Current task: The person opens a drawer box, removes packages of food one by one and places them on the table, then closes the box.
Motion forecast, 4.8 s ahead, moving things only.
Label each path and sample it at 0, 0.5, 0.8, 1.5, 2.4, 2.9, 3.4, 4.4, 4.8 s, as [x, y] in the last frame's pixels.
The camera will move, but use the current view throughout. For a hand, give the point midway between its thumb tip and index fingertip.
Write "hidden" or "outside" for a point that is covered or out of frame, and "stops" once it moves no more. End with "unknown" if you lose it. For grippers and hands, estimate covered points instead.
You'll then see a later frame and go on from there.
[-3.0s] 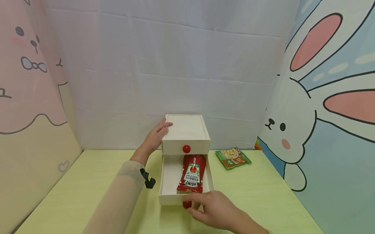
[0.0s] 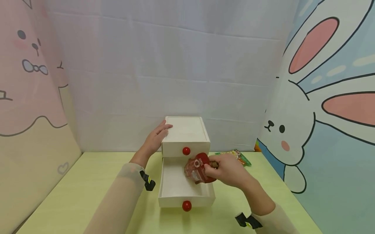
red ketchup pouch: [198, 169] [212, 165] [232, 157] [254, 158] [268, 162] [263, 169] [261, 172] stops
right hand: [207, 171] [216, 158] [241, 146] [259, 148] [275, 161] [272, 184] [267, 183] [203, 181] [187, 207]

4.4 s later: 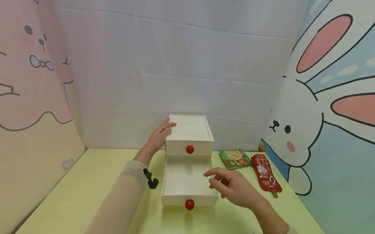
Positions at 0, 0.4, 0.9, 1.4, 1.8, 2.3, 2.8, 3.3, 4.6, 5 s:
white drawer with red knob: [189, 182] [189, 182] [189, 182] [189, 181] [189, 179] [189, 177] [189, 174] [189, 172] [189, 166] [188, 165]
right hand: [206, 180] [190, 205] [186, 213] [185, 206] [184, 201] [184, 196] [185, 189] [185, 185] [185, 173] [185, 170]

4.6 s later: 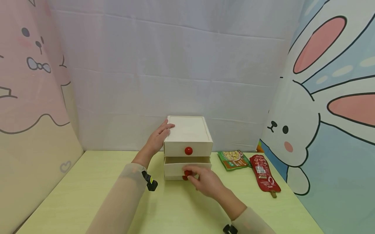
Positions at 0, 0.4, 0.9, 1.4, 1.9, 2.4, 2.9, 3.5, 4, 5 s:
right hand: [184, 174] [184, 171] [184, 168] [184, 167] [184, 167] [183, 173] [186, 178] [182, 180] [183, 179] [183, 192]

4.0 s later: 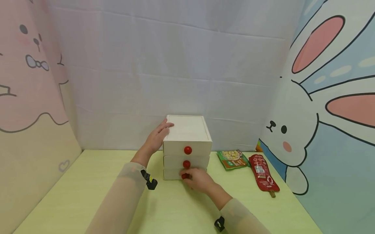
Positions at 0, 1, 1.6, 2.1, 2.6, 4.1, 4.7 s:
white drawer with red knob: [185, 175] [186, 181] [186, 184] [186, 185] [186, 188] [186, 193] [186, 195]
right hand: [182, 178] [182, 191] [183, 196] [183, 198] [183, 205] [182, 221] [181, 223]

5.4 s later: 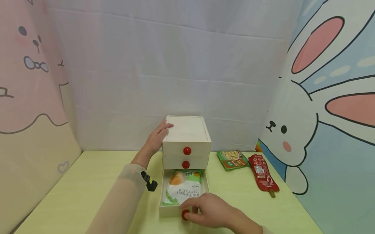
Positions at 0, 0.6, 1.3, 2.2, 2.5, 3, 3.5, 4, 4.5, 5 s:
white and green corn starch bag: [184, 187] [184, 187] [184, 187] [185, 188] [184, 188] [186, 187] [186, 182] [189, 193] [204, 185] [230, 173]
right hand: [182, 214] [191, 195] [188, 196] [192, 195] [192, 192] [194, 192] [194, 185] [196, 182] [212, 172] [238, 162]

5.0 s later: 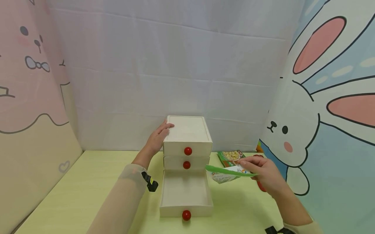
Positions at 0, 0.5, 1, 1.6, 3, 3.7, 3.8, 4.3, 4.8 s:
white and green corn starch bag: [229, 174] [238, 182] [233, 182] [236, 187] stops
right hand: [238, 163] [246, 177] [244, 189] [237, 186] [185, 219] [182, 222] [182, 221] [183, 215] [183, 211]

